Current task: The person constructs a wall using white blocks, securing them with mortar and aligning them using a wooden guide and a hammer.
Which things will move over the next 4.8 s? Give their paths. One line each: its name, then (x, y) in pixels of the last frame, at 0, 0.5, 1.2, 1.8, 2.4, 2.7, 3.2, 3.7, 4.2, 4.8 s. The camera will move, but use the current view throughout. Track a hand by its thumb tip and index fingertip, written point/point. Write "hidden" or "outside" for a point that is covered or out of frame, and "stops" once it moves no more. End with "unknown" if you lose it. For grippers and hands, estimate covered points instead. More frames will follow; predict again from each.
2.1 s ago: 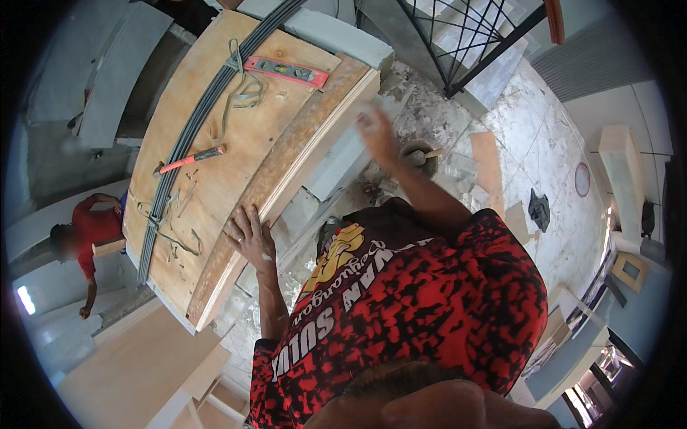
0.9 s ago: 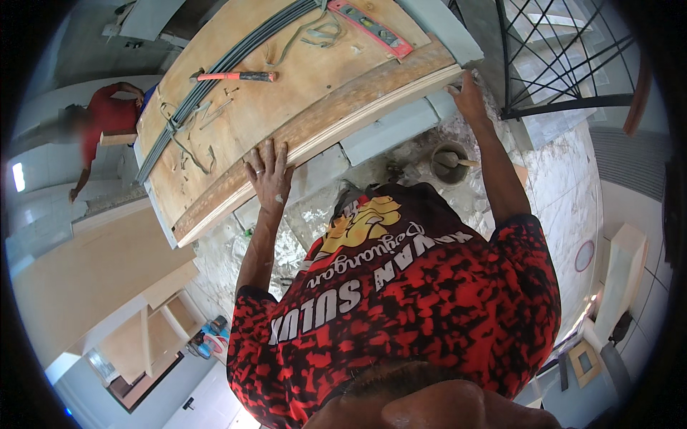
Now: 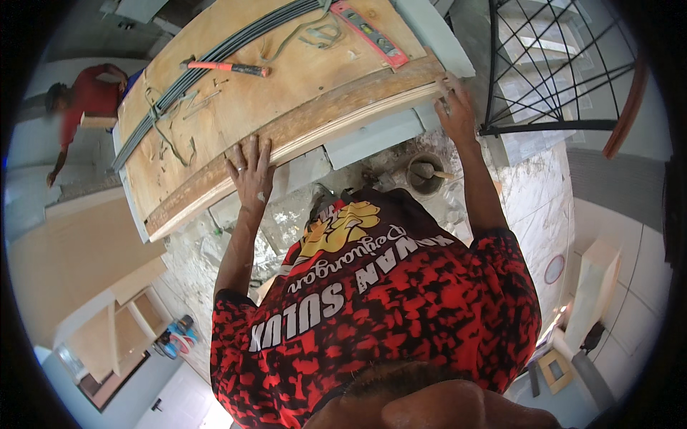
long pale plywood board: (297, 146) (291, 145) (293, 146) (291, 148) (290, 150) (296, 146) (296, 146) (301, 147) (288, 152) (281, 156)
left hand: (273, 167)/(267, 141) (275, 162)/(270, 137) (275, 163)/(271, 138) (277, 161)/(272, 135) (279, 164)/(273, 137) (286, 159)/(282, 132) (292, 154)/(286, 128) (291, 150)/(287, 126) (290, 154)/(284, 128) (290, 159)/(274, 132)
right hand: (441, 99)/(442, 78) (437, 100)/(437, 82) (434, 100)/(437, 78) (356, 137)/(346, 122) (321, 139)/(306, 134) (323, 138)/(308, 131) (452, 50)/(454, 41) (457, 44)/(460, 57) (387, 80)/(382, 73) (305, 148)/(290, 138)

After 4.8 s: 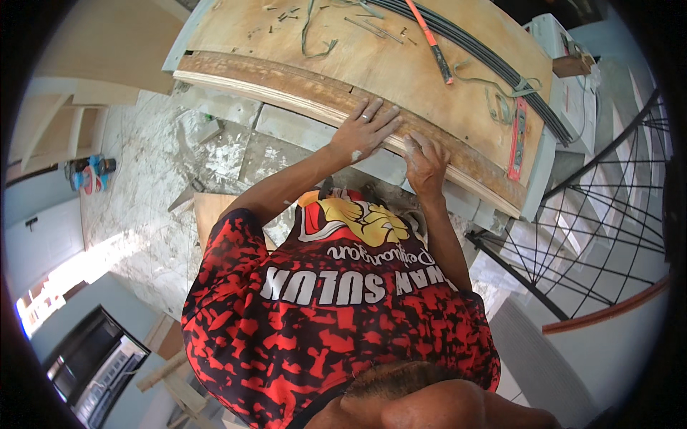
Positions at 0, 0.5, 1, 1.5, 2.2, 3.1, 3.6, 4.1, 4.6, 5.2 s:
long pale plywood board: (382, 137) (359, 129) (342, 122) (346, 122) (339, 120) (360, 126) (356, 125) (358, 126) stops
left hand: (382, 145)/(401, 118) (336, 129)/(356, 119) (338, 130)/(357, 123) (339, 132)/(356, 123) (337, 130)/(356, 124) (339, 121)/(347, 117) stops
right hand: (406, 154)/(407, 137) (410, 157)/(411, 145) (382, 154)/(385, 142) (374, 140)/(368, 134) (421, 51)/(421, 52) (387, 163)/(389, 160) (356, 138)/(356, 134) (423, 159)/(433, 160) (467, 145)/(476, 140) (507, 211)/(511, 217)

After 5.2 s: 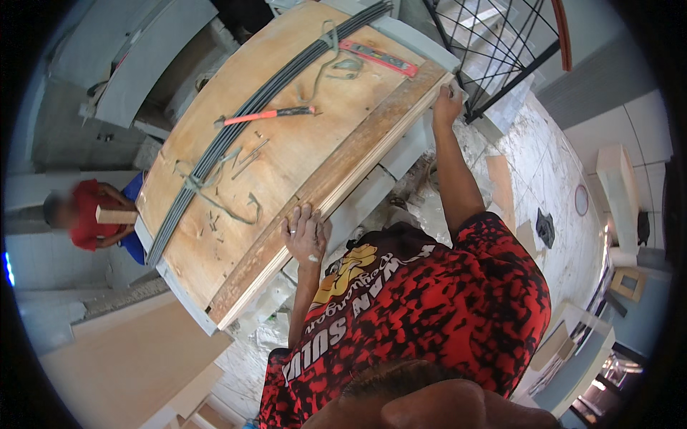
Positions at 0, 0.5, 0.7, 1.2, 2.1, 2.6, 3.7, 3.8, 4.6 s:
long pale plywood board: (333, 203) (354, 178) (360, 172) (360, 170) (346, 191) (334, 201) (312, 223) (316, 225) (328, 204)
left hand: (318, 222)/(317, 212) (312, 227)/(309, 221) (310, 229)/(306, 223) (310, 229)/(305, 224) (317, 226)/(311, 221) (318, 223)/(314, 217) (333, 215)/(327, 205) (331, 215)/(325, 205) (321, 220)/(317, 212)
right hand: (444, 86)/(451, 82) (443, 85)/(445, 83) (440, 83)/(442, 83) (437, 82)/(443, 84) (435, 107)/(436, 93) (443, 95)/(441, 87) (241, 145)/(239, 142) (244, 143)/(241, 139) (382, 194)/(378, 195)

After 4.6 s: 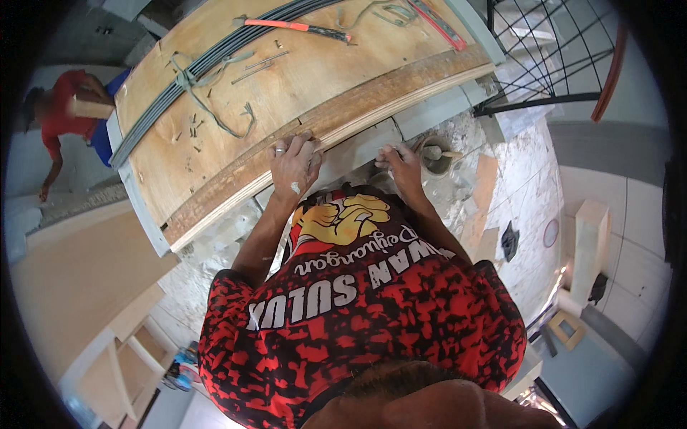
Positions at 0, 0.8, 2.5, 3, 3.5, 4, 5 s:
long pale plywood board: (331, 139) (326, 143) (334, 134) (309, 158) (314, 153) (342, 130) (316, 143)
left hand: (317, 154)/(317, 144) (318, 155)/(316, 144) (310, 152)/(322, 133) (331, 154)/(347, 149) (358, 130)/(365, 126) (412, 111)/(416, 110) (374, 113)/(377, 115)
right hand: (388, 148)/(382, 147) (336, 59)/(339, 49) (340, 137)/(334, 133) (340, 144)/(339, 139) (340, 146)/(337, 142) (330, 146)/(331, 142) (331, 141)/(330, 138)

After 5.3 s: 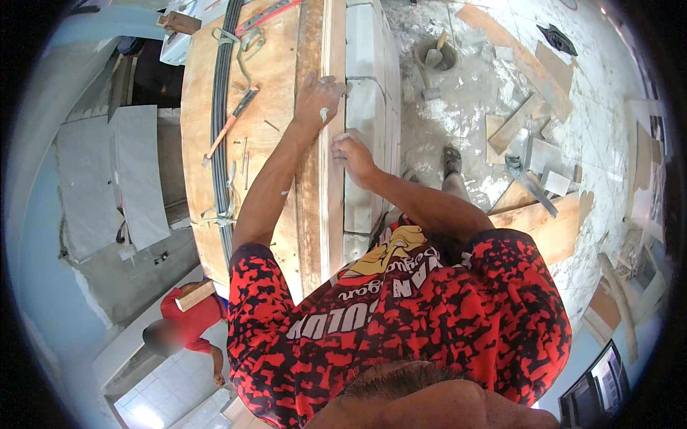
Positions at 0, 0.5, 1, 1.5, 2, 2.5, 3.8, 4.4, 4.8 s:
hammer with orange handle: (229, 124) (229, 124) (225, 128) (211, 102) (382, 136) (365, 140) (378, 135) (390, 129) (366, 143)
long pale plywood board: (332, 156) (334, 153) (338, 134) (339, 141) (334, 144) stops
left hand: (333, 94)/(341, 90) (335, 92)/(343, 85) (349, 93)/(346, 78) (347, 95)/(348, 77) (333, 92)/(339, 82) (335, 89)/(339, 83) (334, 90)/(340, 82) (336, 90)/(342, 77) (338, 95)/(343, 74)
right hand: (337, 146)/(336, 142) (351, 134)/(348, 132) (256, 102)/(245, 102) (260, 104)/(258, 97) (382, 159)/(380, 155) (365, 158)/(364, 153) (373, 155)/(373, 156) (377, 153)/(377, 155) (369, 162)/(370, 156)

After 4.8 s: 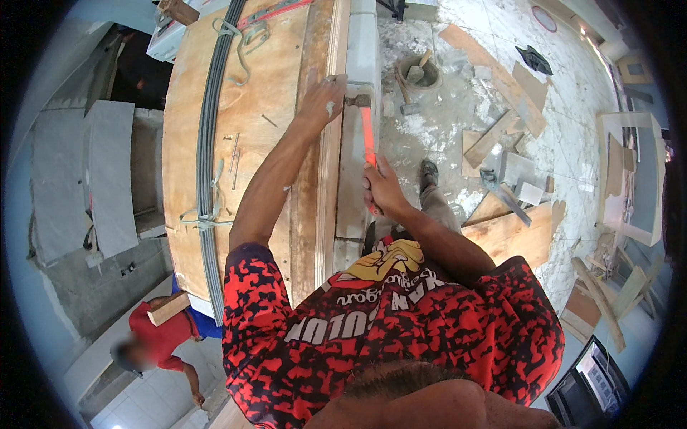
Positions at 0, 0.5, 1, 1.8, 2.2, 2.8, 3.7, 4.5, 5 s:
hammer with orange handle: (368, 144) (366, 138) (413, 121) (451, 147) (431, 164) (416, 166) (369, 139) (327, 170) (325, 167)
long pale plywood board: (331, 150) (329, 147) (325, 203) stops
left hand: (336, 98)/(344, 78) (337, 93)/(343, 78) (319, 98)/(321, 83) (225, 153)/(221, 151) (324, 254)/(322, 247) (330, 251)/(325, 253) (304, 228)/(300, 228) (300, 227)/(299, 230) (297, 227)/(292, 233)
right hand: (366, 165)/(366, 160) (366, 164)/(364, 161) (413, 146)/(409, 136) (450, 179)/(449, 164) (447, 187)/(440, 172) (444, 178)/(431, 170) (388, 155)/(375, 147) (355, 154)/(343, 142) (351, 153)/(339, 143)

